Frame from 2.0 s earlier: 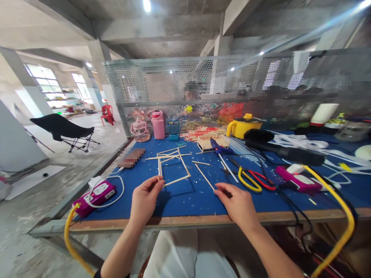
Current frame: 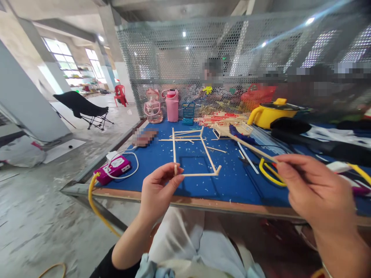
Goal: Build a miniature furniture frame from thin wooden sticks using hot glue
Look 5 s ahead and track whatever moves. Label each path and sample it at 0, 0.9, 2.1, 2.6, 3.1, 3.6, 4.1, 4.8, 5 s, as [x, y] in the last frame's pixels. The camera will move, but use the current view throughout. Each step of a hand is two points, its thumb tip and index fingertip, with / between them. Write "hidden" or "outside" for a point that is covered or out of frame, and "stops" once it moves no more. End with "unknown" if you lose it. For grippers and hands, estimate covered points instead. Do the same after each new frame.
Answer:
wooden stick frame: [194, 153] [203, 166] [201, 166] [201, 168] [203, 167] [189, 152] [180, 149] [171, 151] [171, 151]
thin wooden stick: [252, 148] [219, 176] [208, 180] [207, 180] [209, 180] [216, 166] [215, 178] [219, 184] [219, 183]
left hand: [183, 175]/[179, 166] [183, 175]/[183, 168] [187, 181]/[185, 175] [190, 183]/[187, 176] [189, 184]/[187, 178] [177, 165]/[176, 162] [173, 159]/[172, 159] [217, 187]/[219, 191] [219, 185]/[219, 191]
right hand: [276, 166]/[271, 160] [254, 181]/[248, 178] [238, 182]/[229, 181] [234, 181]/[228, 181] [234, 181]/[228, 183] [237, 168]/[231, 169] [234, 177]/[229, 180] [224, 185]/[220, 187] [224, 186]/[220, 189]

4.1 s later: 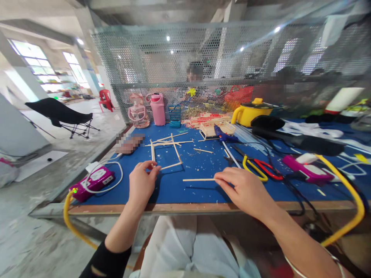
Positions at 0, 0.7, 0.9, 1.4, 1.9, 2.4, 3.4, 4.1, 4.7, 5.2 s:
wooden stick frame: [166, 153] [156, 156] stops
thin wooden stick: [201, 180] [205, 186] [205, 184] [207, 158] [206, 152] [235, 178] [211, 148] [214, 152] [211, 150] [192, 146]
blue-handled cutting pliers: [232, 155] [232, 155] [232, 155] [232, 155] [250, 160] [234, 178] [215, 181] [213, 181] [212, 181] [208, 164]
left hand: [159, 165]/[158, 164] [202, 189]/[206, 193] [204, 187]/[206, 193] [194, 168]/[197, 175] [200, 166]/[202, 172] [223, 191]/[220, 201] [195, 167]/[199, 175] [197, 171]/[203, 180] [199, 172]/[200, 185] [184, 162]/[187, 168]
right hand: [217, 178]/[214, 181] [209, 187]/[206, 189] [208, 187]/[206, 190] [236, 177]/[247, 186] [261, 163]/[267, 179] [239, 197]/[216, 169] [225, 202]/[204, 170] [221, 202]/[203, 181] [221, 202]/[199, 176] [202, 165]/[209, 156]

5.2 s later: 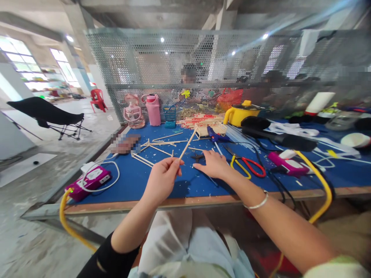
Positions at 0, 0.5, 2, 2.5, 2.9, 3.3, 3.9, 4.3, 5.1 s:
thin wooden stick: [188, 144] [198, 189] [183, 149] [189, 147] [201, 152] [198, 147] [189, 146] [189, 145] [191, 149]
blue-handled cutting pliers: [203, 162] [210, 161] [210, 163] [206, 178] [206, 179] [201, 166] [195, 165] [209, 166] [196, 154]
left hand: [181, 159]/[184, 165] [197, 192]/[194, 203] [177, 163]/[182, 168] [182, 161]/[187, 167] [189, 168]/[189, 182] [190, 161]/[193, 170] [183, 158]/[188, 164] [183, 158]/[187, 163] [189, 161]/[191, 163]
right hand: [198, 163]/[204, 155] [204, 191]/[205, 194] [218, 169]/[212, 164] [218, 191]/[211, 182] [217, 196]/[209, 180] [210, 178]/[200, 173] [196, 170]/[197, 169] [206, 170]/[213, 169] [242, 165]/[244, 159]

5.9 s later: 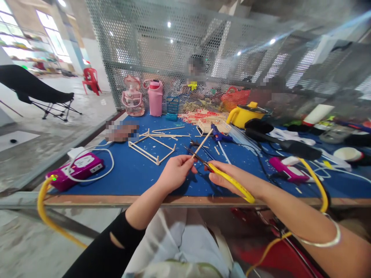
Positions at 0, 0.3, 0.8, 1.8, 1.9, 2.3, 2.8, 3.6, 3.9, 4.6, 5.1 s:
thin wooden stick: [202, 144] [204, 145] [215, 157] [204, 168] [203, 175] [207, 194] [204, 183] [235, 183] [229, 180] [192, 168] [195, 165]
red and yellow scissors: [221, 175] [220, 174] [233, 186] [260, 174] [260, 174] [260, 174] [260, 174] [260, 174] [260, 174] [248, 174] [270, 169]
short wooden stick piece: hidden hidden hidden hidden hidden hidden hidden [213, 150] [225, 148] [216, 150] [216, 150]
left hand: [196, 158]/[199, 163] [195, 159]/[197, 170] [201, 167]/[201, 179] [201, 173]/[197, 184] [203, 179]/[199, 192] [210, 194]/[203, 211] [199, 186]/[195, 197] [219, 143]/[214, 142] [222, 147]/[222, 144] [198, 171]/[197, 165] [200, 171]/[199, 168]
right hand: [206, 177]/[209, 177] [205, 177]/[206, 176] [214, 184]/[215, 181] [215, 169]/[208, 165] [212, 180]/[208, 183] [209, 193]/[216, 204] [215, 186]/[210, 190] [239, 166]/[236, 172] [239, 167]/[233, 171] [245, 173]/[248, 163] [252, 170]/[245, 155]

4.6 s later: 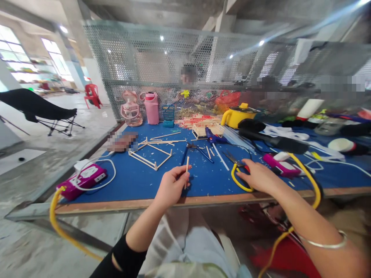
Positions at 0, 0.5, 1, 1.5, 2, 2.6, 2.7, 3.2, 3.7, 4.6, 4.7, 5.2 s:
wooden stick frame: [151, 154] [151, 154] [151, 154] [151, 154] [151, 154] [151, 154] [151, 154] [151, 154] [151, 154] [151, 154] [151, 154] [158, 145]
thin wooden stick: [187, 171] [189, 167] [191, 170] [192, 174] [192, 173] [193, 173] [194, 174] [193, 175] [194, 171] [190, 176] [184, 168] [196, 125]
red and yellow scissors: [242, 172] [255, 165] [225, 186] [219, 184] [219, 183] [221, 184] [222, 185] [220, 185] [226, 181] [243, 167] stops
left hand: [192, 173]/[192, 167] [192, 172]/[193, 170] [193, 175]/[194, 172] [192, 178]/[196, 174] [193, 178]/[196, 176] [194, 178]/[197, 174] [194, 179]/[197, 175] [193, 179]/[196, 175] [193, 178]/[195, 174] [192, 178]/[186, 175] [178, 170]/[172, 166] [161, 157]/[161, 161]
right hand: [240, 172]/[243, 162] [240, 168]/[235, 155] [209, 191]/[207, 169] [205, 194]/[206, 168] [206, 187]/[208, 173] [206, 187]/[209, 173] [205, 190]/[208, 173] [206, 192]/[210, 171] [213, 179]/[219, 173] [194, 174]/[193, 177] [192, 163]/[191, 168] [196, 136]/[197, 139]

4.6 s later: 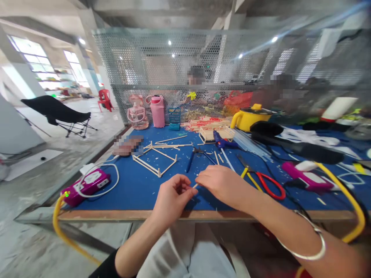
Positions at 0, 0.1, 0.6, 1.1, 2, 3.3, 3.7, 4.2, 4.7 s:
wooden stick frame: [155, 160] [155, 160] [162, 150] [192, 148] [190, 149] [188, 146] [188, 148] [187, 147] [187, 142]
thin wooden stick: [195, 186] [189, 177] [202, 130] [202, 140] [193, 154] [192, 152] stops
left hand: [197, 189]/[191, 185] [182, 180]/[176, 174] [164, 164]/[164, 168] [182, 149]/[182, 148] [183, 152]/[185, 151] [183, 158]/[180, 153] [180, 152]/[178, 153] [180, 155]/[180, 151] [179, 156]/[180, 154]
right hand: [200, 185]/[198, 187] [197, 172]/[197, 176] [203, 141]/[203, 145] [212, 146]/[207, 144] [207, 153]/[203, 152] [205, 148]/[206, 147] stops

